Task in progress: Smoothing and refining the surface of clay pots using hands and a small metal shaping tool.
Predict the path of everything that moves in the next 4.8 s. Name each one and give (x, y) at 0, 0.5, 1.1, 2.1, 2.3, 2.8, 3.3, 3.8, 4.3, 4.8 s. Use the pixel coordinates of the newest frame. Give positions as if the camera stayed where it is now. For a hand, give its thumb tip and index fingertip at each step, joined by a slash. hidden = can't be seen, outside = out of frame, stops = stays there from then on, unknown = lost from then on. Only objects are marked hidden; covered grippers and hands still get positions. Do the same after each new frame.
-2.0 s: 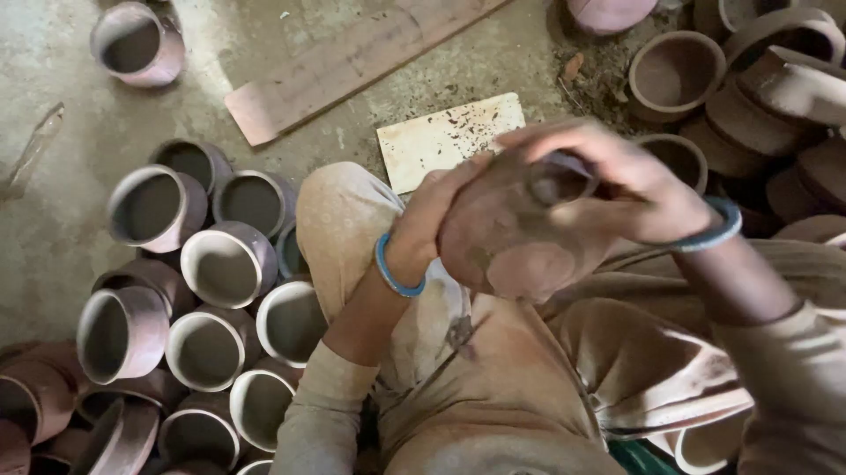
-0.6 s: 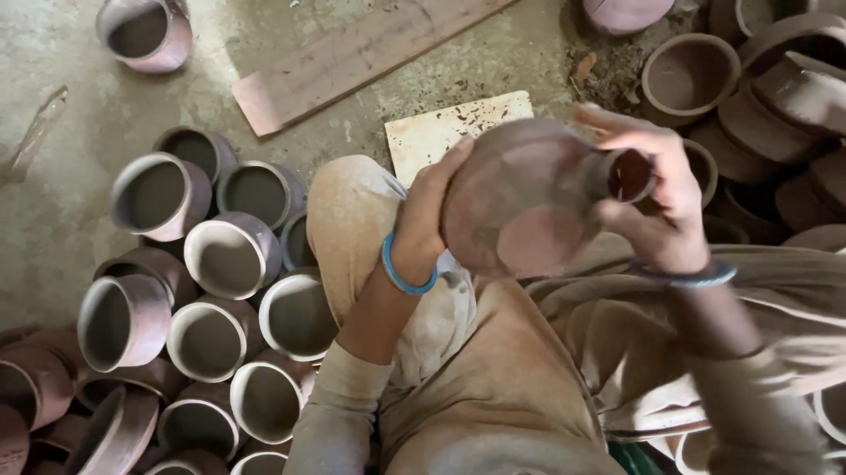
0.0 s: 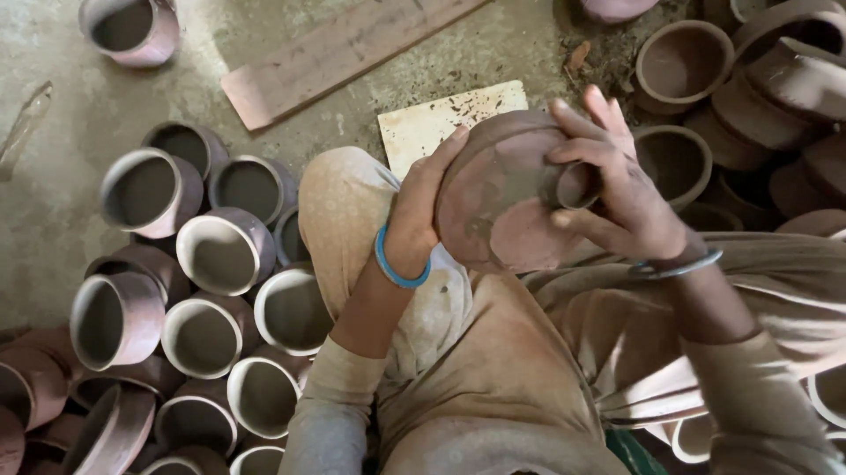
wide pinkish clay pot: (513, 191) (511, 196) (517, 152) (509, 132) (520, 146) (523, 147) (570, 159) (521, 181) (550, 180) (554, 177)
small metal ring tool: (574, 185) (508, 226) (588, 176) (608, 155) (621, 131) (663, 53) (723, 217) (638, 227) (645, 239) (638, 207)
left hand: (458, 136)/(483, 135) (465, 134)/(494, 140) (431, 133)/(463, 119) (436, 127)/(465, 108) (431, 149)/(467, 130) (421, 91)/(461, 97) (470, 109)/(517, 110) (453, 106)/(476, 121) (464, 128)/(498, 121) (493, 111)/(523, 113)
right hand: (558, 215)/(564, 149) (507, 261)/(476, 209) (607, 175)/(585, 159) (573, 150)/(621, 127) (607, 141)/(584, 104) (650, 63)/(660, 36) (689, 248)/(748, 182) (601, 234)/(649, 194) (621, 237)/(667, 207) (608, 224)/(656, 164)

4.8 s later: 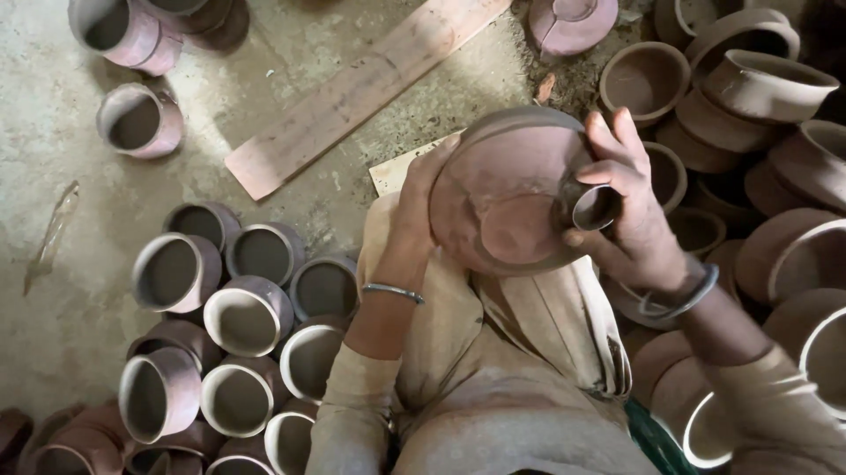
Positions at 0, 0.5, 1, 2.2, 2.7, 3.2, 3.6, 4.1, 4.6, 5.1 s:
wide pinkish clay pot: (516, 191) (517, 195) (527, 187) (522, 200) (535, 201) (526, 227) (516, 229) (521, 233) (521, 231) (528, 229)
small metal ring tool: (591, 207) (538, 192) (644, 166) (510, 186) (614, 173) (620, 235) (571, 223) (539, 203) (578, 211) (611, 186)
left hand: (448, 142)/(477, 139) (464, 129)/(494, 130) (462, 125)/(485, 129) (469, 131)/(495, 130) (472, 153)/(497, 153) (460, 177)/(483, 173) (479, 157)/(506, 168) (484, 165)/(505, 168) (489, 160)/(507, 173) (486, 157)/(502, 169)
right hand: (570, 227)/(595, 167) (543, 232)/(507, 163) (594, 225)/(609, 156) (514, 221)/(478, 167) (620, 189)/(620, 154) (609, 247)/(631, 206) (550, 249)/(561, 194) (551, 257)/(517, 211) (571, 238)/(574, 176) (582, 235)/(571, 191)

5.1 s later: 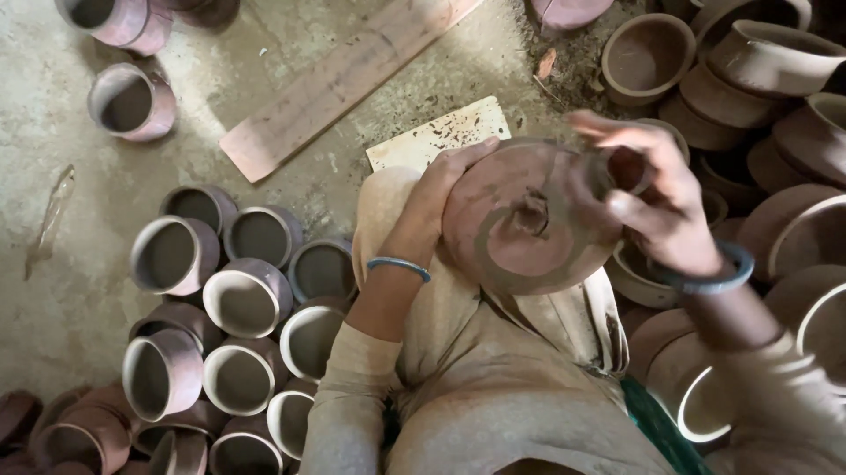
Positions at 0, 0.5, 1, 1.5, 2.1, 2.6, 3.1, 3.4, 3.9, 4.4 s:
wide pinkish clay pot: (531, 216) (530, 212) (527, 217) (531, 175) (497, 106) (502, 131) (480, 130) (474, 136) stops
small metal ring tool: (620, 172) (603, 223) (541, 196) (683, 105) (629, 124) (592, 54) (507, 234) (557, 74) (498, 221) (504, 138)
left hand: (489, 142)/(505, 154) (484, 141)/(502, 150) (488, 141)/(514, 147) (456, 115)/(485, 122) (429, 105)/(443, 107) (433, 141)/(446, 166) (401, 137)/(427, 130) (398, 140)/(434, 134) (413, 155)/(397, 121) (392, 130)/(425, 123)
right hand: (588, 223)/(578, 177) (589, 231)/(619, 189) (536, 223)/(528, 164) (648, 120)/(698, 71) (639, 151)/(650, 84) (572, 81)/(601, 26) (490, 251)/(519, 193) (544, 116)/(578, 57) (485, 246)/(515, 188) (492, 167)/(496, 85)

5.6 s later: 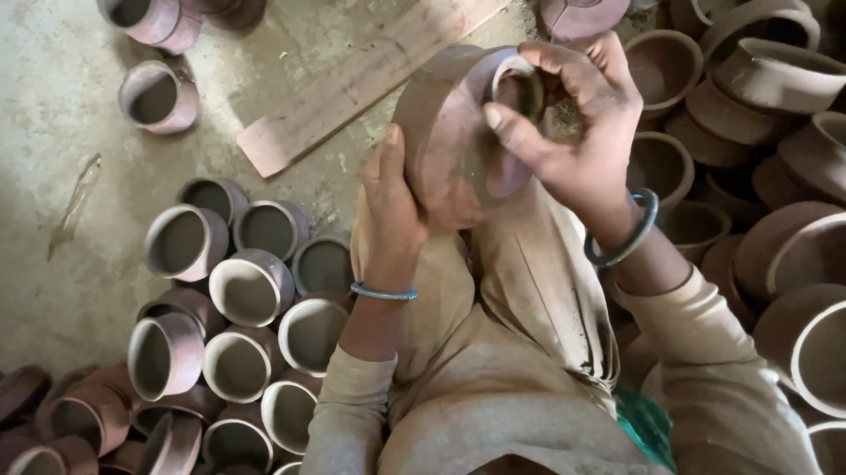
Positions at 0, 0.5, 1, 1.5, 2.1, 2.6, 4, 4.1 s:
wide pinkish clay pot: (467, 136) (464, 129) (473, 123) (464, 144) (486, 113) (461, 186) outside outside
small metal ring tool: (514, 90) (537, 181) (483, 199) (517, 22) hidden hidden hidden hidden
left hand: (390, 135)/(415, 124) (383, 120)/(415, 108) (421, 148)/(419, 125) (390, 152)/(424, 139) (441, 148)/(462, 155) (449, 190)/(473, 178) outside outside
right hand: (492, 113)/(531, 54) (521, 200)/(544, 154) (455, 210)/(456, 197) (495, 23)/outside (477, 135)/(494, 81) unknown

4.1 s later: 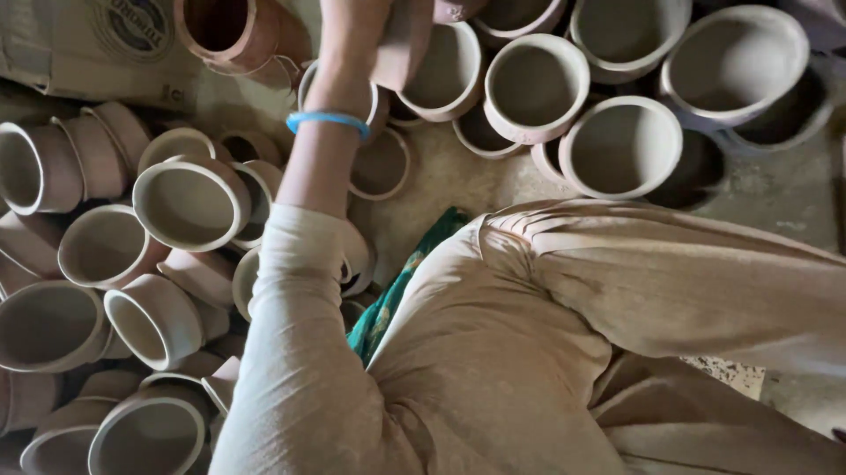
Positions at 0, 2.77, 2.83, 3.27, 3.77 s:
left hand: (416, 0)/outside (351, 13)/(336, 8) outside outside outside

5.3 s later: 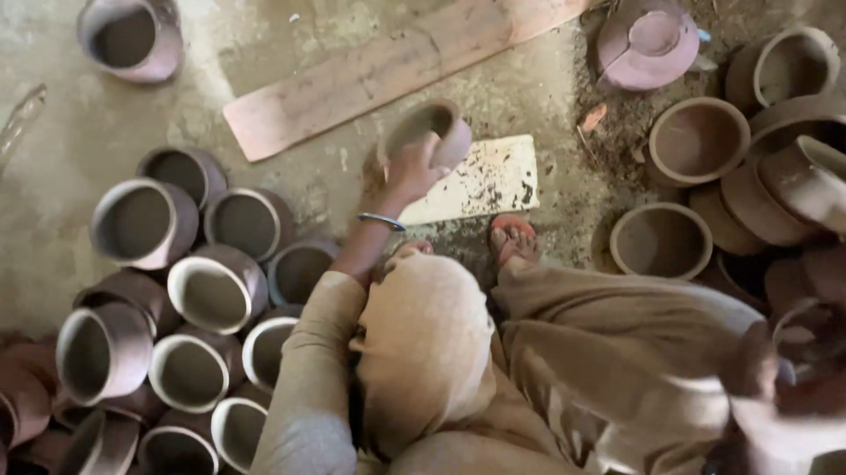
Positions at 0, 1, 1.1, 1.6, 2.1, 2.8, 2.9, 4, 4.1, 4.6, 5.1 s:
small pinkish clay pot: (428, 139) (419, 198) (418, 199) (412, 195) (392, 201) (423, 220) (420, 218) (420, 199) (418, 194) (424, 209) (418, 205)
left hand: (449, 170)/(439, 148) (431, 242)/(422, 238) (427, 243)/(421, 239) (420, 234)/(420, 234) (398, 230)/(353, 219) (397, 206)/(384, 184) (396, 209)/(370, 187) (386, 199)/(388, 170) (387, 206)/(378, 176) (387, 214)/(387, 181) (388, 220)/(378, 188)

